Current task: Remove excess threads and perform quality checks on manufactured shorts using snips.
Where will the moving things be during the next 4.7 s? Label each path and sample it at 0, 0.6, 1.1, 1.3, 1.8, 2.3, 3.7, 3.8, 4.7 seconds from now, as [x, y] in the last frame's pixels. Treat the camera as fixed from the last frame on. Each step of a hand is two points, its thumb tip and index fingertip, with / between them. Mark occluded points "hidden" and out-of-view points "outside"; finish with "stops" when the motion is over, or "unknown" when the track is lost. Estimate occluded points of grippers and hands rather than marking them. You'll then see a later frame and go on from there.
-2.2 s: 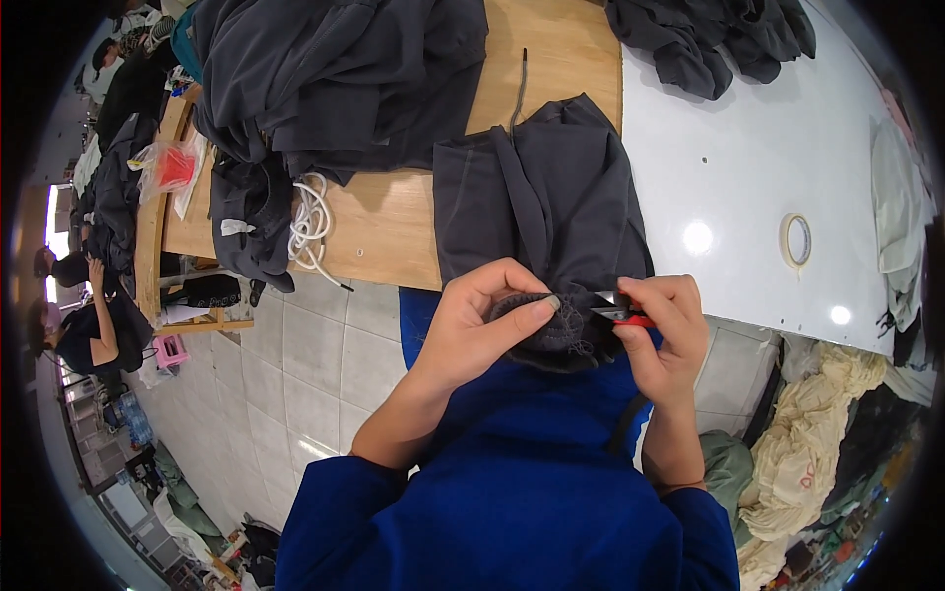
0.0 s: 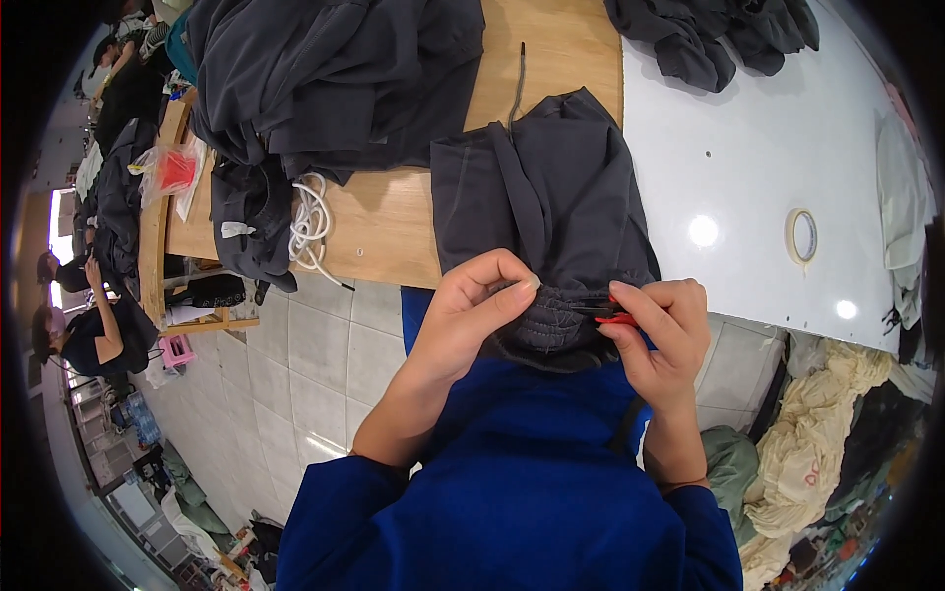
red-handled thread snips: [614, 313] [620, 316] [616, 315] [613, 315] [613, 317] [610, 316] [598, 320] [575, 365] [564, 420]
right hand: [597, 328]/[613, 287] [606, 333]/[624, 291] [599, 332]/[615, 291] [594, 335]/[608, 293] [597, 333]/[613, 293] [598, 330]/[612, 290] [580, 340]/[592, 298] [567, 376]/[571, 330] [536, 378]/[534, 358]

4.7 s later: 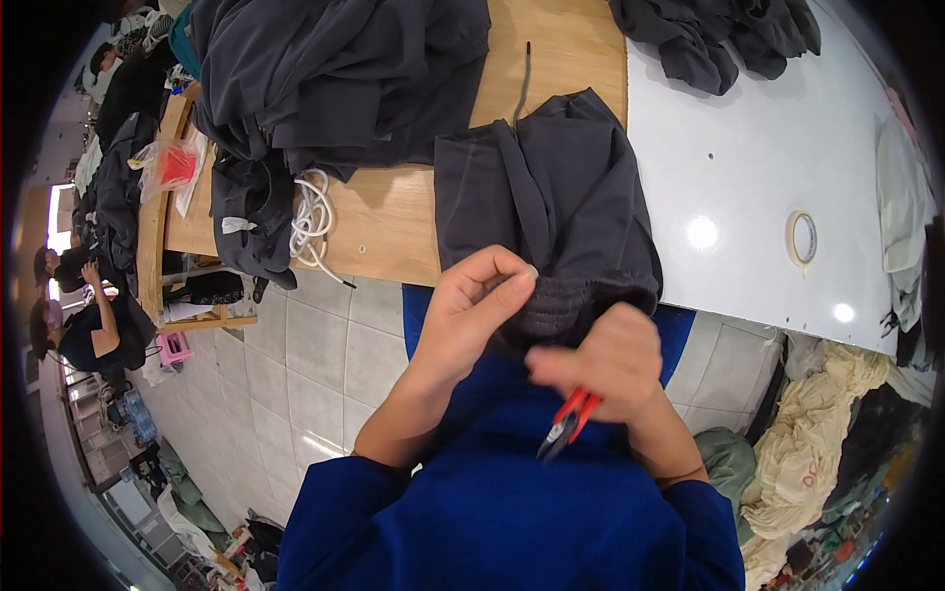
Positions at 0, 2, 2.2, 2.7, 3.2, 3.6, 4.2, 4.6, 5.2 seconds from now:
red-handled thread snips: [570, 418] [600, 312] [607, 311] [601, 324] [620, 326] [601, 323] [601, 312] [623, 308] [620, 383]
left hand: [529, 282]/[533, 286] [513, 267]/[521, 278] [511, 270]/[519, 280] [521, 278]/[525, 283] [515, 272]/[521, 281] [517, 260]/[521, 276] [518, 253]/[521, 271] [524, 250]/[527, 267] [498, 251]/[504, 263]
right hand: [541, 376]/[540, 355] [578, 332]/[603, 277] [595, 320]/[609, 277] [593, 335]/[594, 297] [603, 341]/[619, 295] [584, 337]/[598, 294] [592, 324]/[595, 286] [591, 331]/[608, 276] [575, 386]/[574, 348]

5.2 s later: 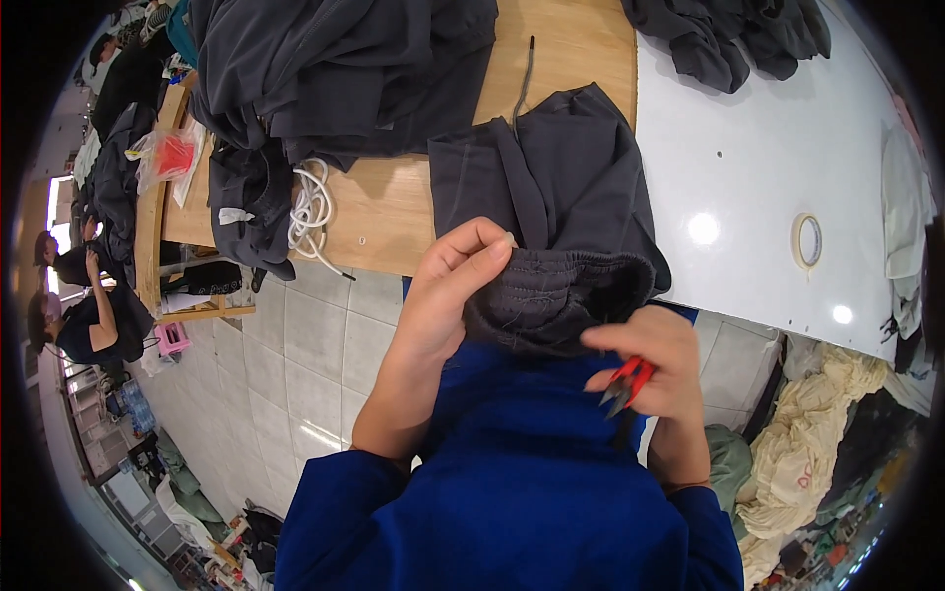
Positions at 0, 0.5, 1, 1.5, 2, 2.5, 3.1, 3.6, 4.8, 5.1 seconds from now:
red-handled thread snips: [626, 384] [619, 381] [621, 348] [598, 371] [625, 320] [621, 321] [620, 317] [618, 324] [626, 401] [607, 382]
left hand: [505, 245]/[511, 258] [522, 267]/[521, 279] [549, 282]/[548, 290] [550, 278]/[548, 285] [536, 271]/[541, 279] [540, 277]/[543, 288] [539, 275]/[542, 286] [549, 282]/[554, 291] [532, 265]/[535, 270] [537, 270]/[535, 278]
right hand: [580, 386]/[580, 347] [585, 367]/[583, 352] [580, 306]/[588, 296] [567, 325]/[575, 313] [598, 352]/[618, 291] [601, 339]/[616, 295] [601, 335]/[616, 295] [603, 341]/[615, 301] [553, 404]/[583, 364] [547, 380]/[587, 360]

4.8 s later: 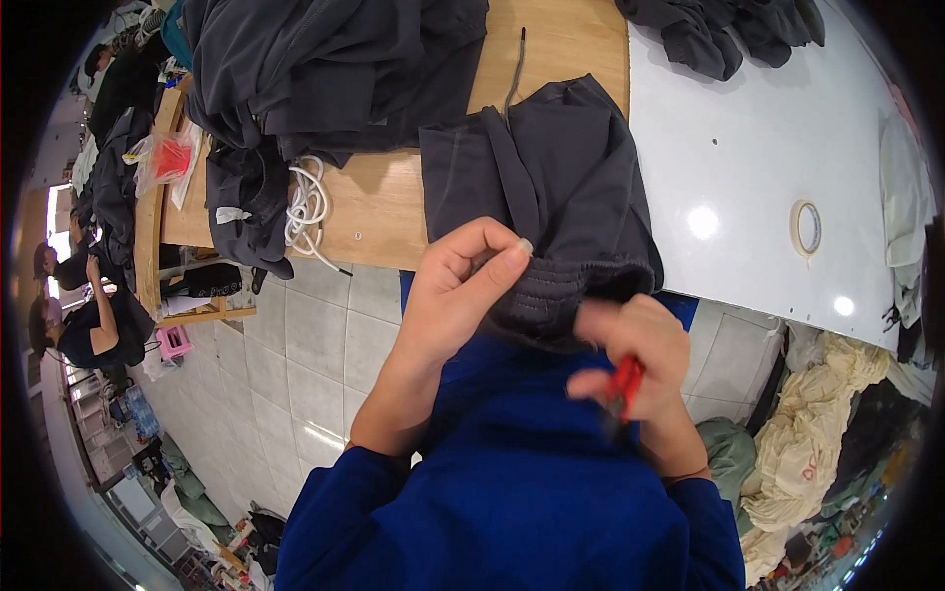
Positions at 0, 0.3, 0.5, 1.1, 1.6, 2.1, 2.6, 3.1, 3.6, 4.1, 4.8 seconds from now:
dark gray drawstring shorts: [543, 216] [542, 213] [540, 213] [541, 213] [547, 209] [554, 195] [540, 168] [544, 178] [530, 173] [531, 165] [526, 166]
red-handled thread snips: [625, 390] [605, 370] [597, 396] [617, 372] [629, 288] [647, 252] [711, 301] [680, 311] [649, 273] [629, 282] [630, 288]
left hand: [525, 253]/[529, 258] [530, 257]/[529, 265] [530, 259]/[530, 265] [539, 260]/[540, 268] [556, 281]/[559, 278] [577, 268]/[578, 263] [568, 239]/[575, 212] [595, 301]/[591, 284] [562, 246]/[558, 227] [578, 258]/[570, 241] [578, 253]/[572, 231]
right hand: [549, 394]/[579, 352] [543, 370]/[584, 348] [544, 389]/[561, 330] [566, 349]/[585, 313] [591, 276]/[584, 277] [596, 250]/[594, 248] [663, 272]/[642, 199] [633, 302]/[600, 245] [658, 286]/[670, 215] [598, 284]/[634, 251] [602, 285]/[630, 259]

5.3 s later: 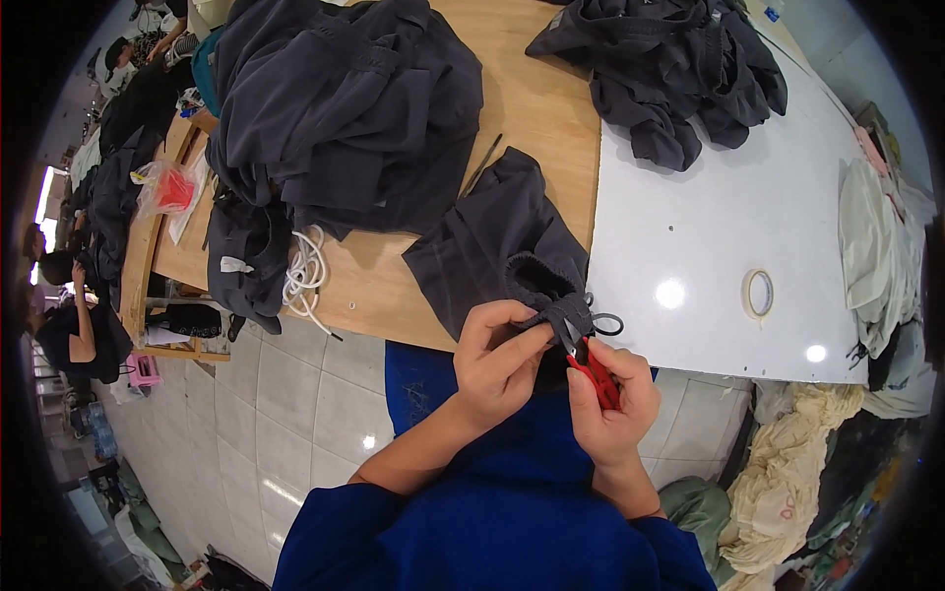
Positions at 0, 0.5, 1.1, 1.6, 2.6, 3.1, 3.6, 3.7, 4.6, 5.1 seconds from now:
dark gray drawstring shorts: [509, 262] [507, 261] [509, 263] [509, 262] [502, 283] stops
red-handled thread snips: [591, 366] [591, 372] [621, 356] [667, 331] [597, 368] [580, 346] [574, 344] [574, 344] [552, 425] [590, 361]
left hand: [541, 336]/[551, 322] [537, 343]/[549, 332] [541, 346]/[549, 333] [516, 324]/[523, 314] [493, 296]/[518, 310] [507, 299]/[525, 316] [509, 298]/[528, 318] [509, 299]/[529, 318] [509, 304]/[526, 319] [528, 322]/[535, 327]
right hand: [567, 370]/[594, 344] [569, 373]/[592, 348] [591, 372]/[624, 333] [635, 317]/[625, 313] [569, 395]/[581, 334] [562, 358]/[566, 323] [557, 357]/[561, 324] [556, 358]/[560, 324] [549, 433]/[526, 397] [569, 371]/[567, 343]

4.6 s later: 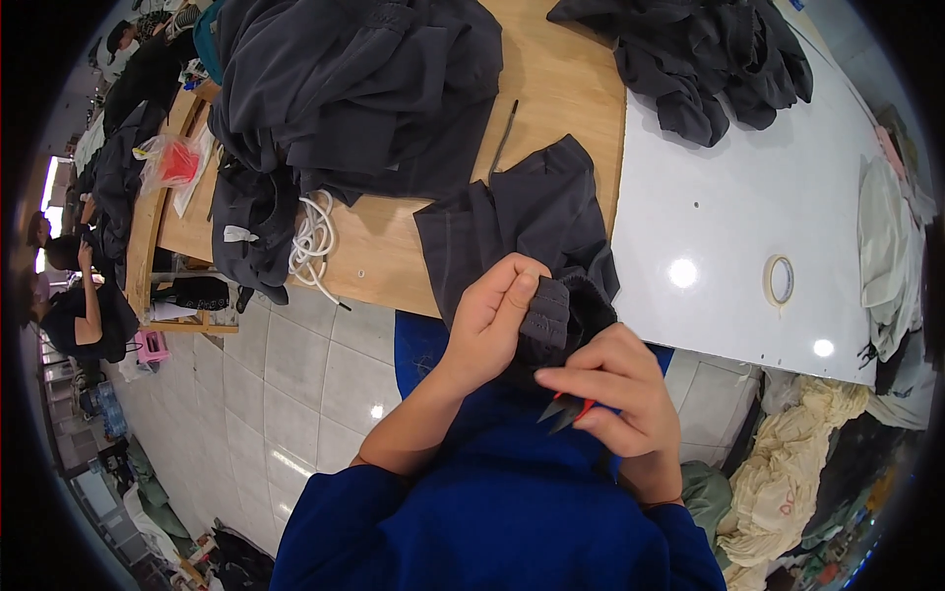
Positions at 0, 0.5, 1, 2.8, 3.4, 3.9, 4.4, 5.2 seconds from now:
red-handled thread snips: [573, 408] [615, 339] [620, 348] stops
left hand: [530, 274]/[547, 292] [550, 295]/[557, 300] [554, 299]/[559, 303] [560, 298]/[565, 302] [561, 298]/[566, 303] [561, 299]/[566, 304] [551, 296]/[563, 307] [545, 296]/[558, 306]
right hand: [569, 417]/[547, 377] [592, 350]/[592, 319] [592, 361]/[592, 332] [592, 365]/[598, 340] [596, 364]/[602, 338] [597, 365]/[602, 341] [595, 363]/[603, 338] [596, 361]/[609, 334]

